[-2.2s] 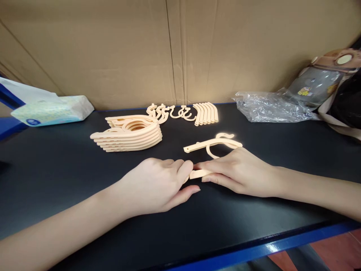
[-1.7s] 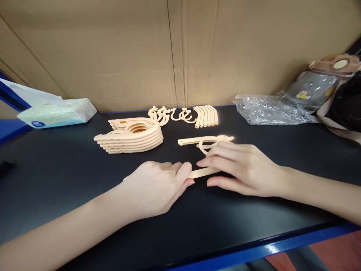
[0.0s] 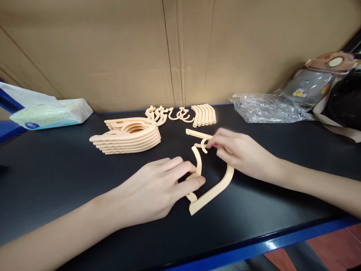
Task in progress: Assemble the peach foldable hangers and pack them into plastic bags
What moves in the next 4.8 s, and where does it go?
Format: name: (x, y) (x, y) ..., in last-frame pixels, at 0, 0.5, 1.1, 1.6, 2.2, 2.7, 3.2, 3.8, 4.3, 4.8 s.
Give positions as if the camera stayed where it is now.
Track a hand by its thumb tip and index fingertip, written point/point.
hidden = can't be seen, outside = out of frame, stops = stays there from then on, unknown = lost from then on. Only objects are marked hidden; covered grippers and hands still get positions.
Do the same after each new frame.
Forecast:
peach foldable hanger: (215, 177) (208, 168) (207, 166) (202, 163) (191, 173) (181, 176) (174, 170) (173, 168) (183, 169) (184, 169)
peach hanger extension piece: (217, 138) (217, 138) (217, 138) (217, 138) (217, 138) (217, 138) (200, 145) (213, 150) (207, 148) (212, 146)
left hand: (177, 179)/(200, 181) (193, 187)/(197, 179) (187, 180)/(194, 177) (180, 164)/(173, 168) (186, 169)/(176, 163) (176, 168)/(176, 162) (166, 157)/(176, 155) (160, 157)/(173, 159) (183, 168)/(181, 170) (193, 178)/(190, 171)
right hand: (219, 147)/(208, 149) (216, 148)/(205, 145) (214, 146)/(205, 147) (207, 161)/(201, 160) (208, 197)/(192, 169) (207, 177)/(193, 171) (207, 159)/(201, 148) (212, 148)/(214, 150) (210, 147)/(213, 151) (202, 149)/(207, 142)

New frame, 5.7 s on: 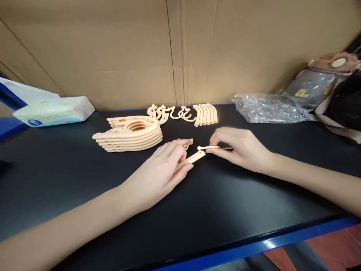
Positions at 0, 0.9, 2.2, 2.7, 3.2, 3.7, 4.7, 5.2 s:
peach foldable hanger: (187, 158) (188, 160) (194, 164) (194, 165) stops
peach hanger extension piece: (213, 148) (214, 149) (214, 159) (214, 161) (214, 161) (213, 162) (217, 164) (217, 165)
left hand: (190, 165)/(182, 170) (191, 165)/(187, 165) (192, 172)/(188, 177) stops
right hand: (209, 149)/(214, 151) (209, 156)/(208, 158) (211, 166)/(219, 162) (209, 167)/(219, 159) (210, 165)/(219, 161) (208, 167)/(218, 160) (210, 166)/(221, 162) (209, 165)/(222, 163)

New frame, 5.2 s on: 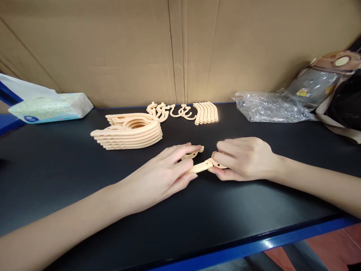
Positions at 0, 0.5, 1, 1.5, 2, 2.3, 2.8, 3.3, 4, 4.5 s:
peach foldable hanger: (196, 166) (196, 167) (184, 169) (181, 169) (182, 167) (183, 169) (186, 169) (186, 169) (188, 170) (192, 164)
peach hanger extension piece: (218, 164) (219, 167) (225, 175) (211, 159) (199, 163) (200, 170) (192, 180) hidden hidden hidden
left hand: (193, 173)/(189, 177) (193, 174)/(189, 180) (179, 161)/(189, 155) (177, 151)/(178, 148) (172, 149)/(166, 148) (172, 150)/(164, 153) (179, 153)/(171, 155) (181, 152)/(173, 153) (185, 162)/(177, 160) (174, 154)/(187, 151)
right hand: (210, 164)/(222, 162) (210, 166)/(224, 164) (223, 173)/(225, 177) (222, 175)/(220, 179) (220, 173)/(208, 178) (215, 203)/(210, 181) (223, 183)/(202, 184) (222, 184)/(200, 188) (214, 170)/(205, 172) (215, 155)/(204, 156)

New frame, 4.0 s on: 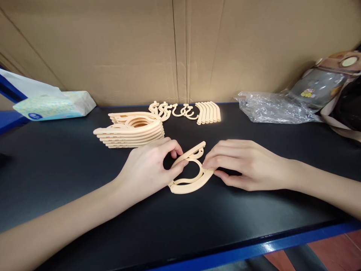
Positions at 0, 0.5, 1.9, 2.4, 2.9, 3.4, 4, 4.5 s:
peach foldable hanger: (191, 169) (195, 163) (204, 161) (199, 166) (195, 160) (198, 161) (197, 159) (147, 102)
left hand: (187, 161)/(179, 159) (177, 153)/(190, 150) (192, 171)/(198, 148) (197, 188)/(195, 147) (197, 179)/(197, 140) (195, 182)/(196, 142) (191, 171)/(196, 141) (149, 121)/(141, 82)
right hand: (217, 171)/(208, 173) (218, 155)/(206, 156) (209, 178)/(199, 147) (225, 177)/(197, 153) (215, 158)/(212, 157) (215, 158)/(218, 164) (215, 158)/(219, 164) (217, 138)/(207, 147)

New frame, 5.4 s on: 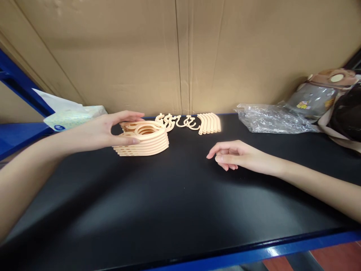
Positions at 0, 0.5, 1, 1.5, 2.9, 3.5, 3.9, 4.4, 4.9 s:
pair of peach hanger arms: (216, 121) (216, 121) (216, 121) (216, 121) (217, 121) (218, 121) (223, 122) (227, 124) (203, 171)
left hand: (141, 138)/(143, 117) (141, 137)/(142, 117) (137, 140)/(140, 113) (135, 144)/(137, 114) (190, 191)/(198, 163) (191, 191)/(199, 164) (190, 191)/(199, 164) (191, 183)/(197, 159) (192, 179)/(190, 170)
right hand: (213, 159)/(209, 162) (213, 160)/(209, 162) (213, 160)/(208, 163) (215, 160)/(209, 162) (217, 116)/(220, 114) (215, 116)/(220, 113) (218, 118)/(222, 113) (224, 126)/(224, 115) (212, 177)/(207, 168)

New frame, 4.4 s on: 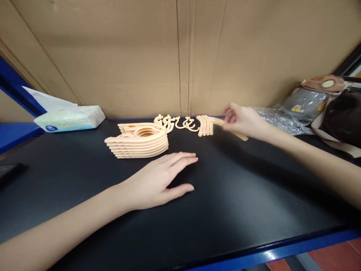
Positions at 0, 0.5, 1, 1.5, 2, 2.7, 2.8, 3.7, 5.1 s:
pair of peach hanger arms: (227, 126) (205, 174) (205, 176) (210, 178) stops
peach hanger hook: (178, 124) (178, 124) (178, 124) (178, 124) (178, 124) (180, 124) (182, 128) (187, 156) (187, 157)
left hand: (193, 186)/(199, 161) (194, 182)/(192, 172) (194, 186)/(194, 179) (194, 185)/(195, 172) (187, 173)/(194, 164) (188, 177)/(193, 165) (188, 178)/(193, 164) (180, 167)/(189, 162) (160, 115)/(149, 121)
right hand: (224, 128)/(223, 117) (214, 180)/(210, 171) (214, 180)/(210, 175) (206, 174)/(205, 165) (189, 128)/(188, 127) (183, 128)/(186, 130) (188, 134)/(189, 135) (192, 166)/(192, 168) (220, 151)/(218, 154)

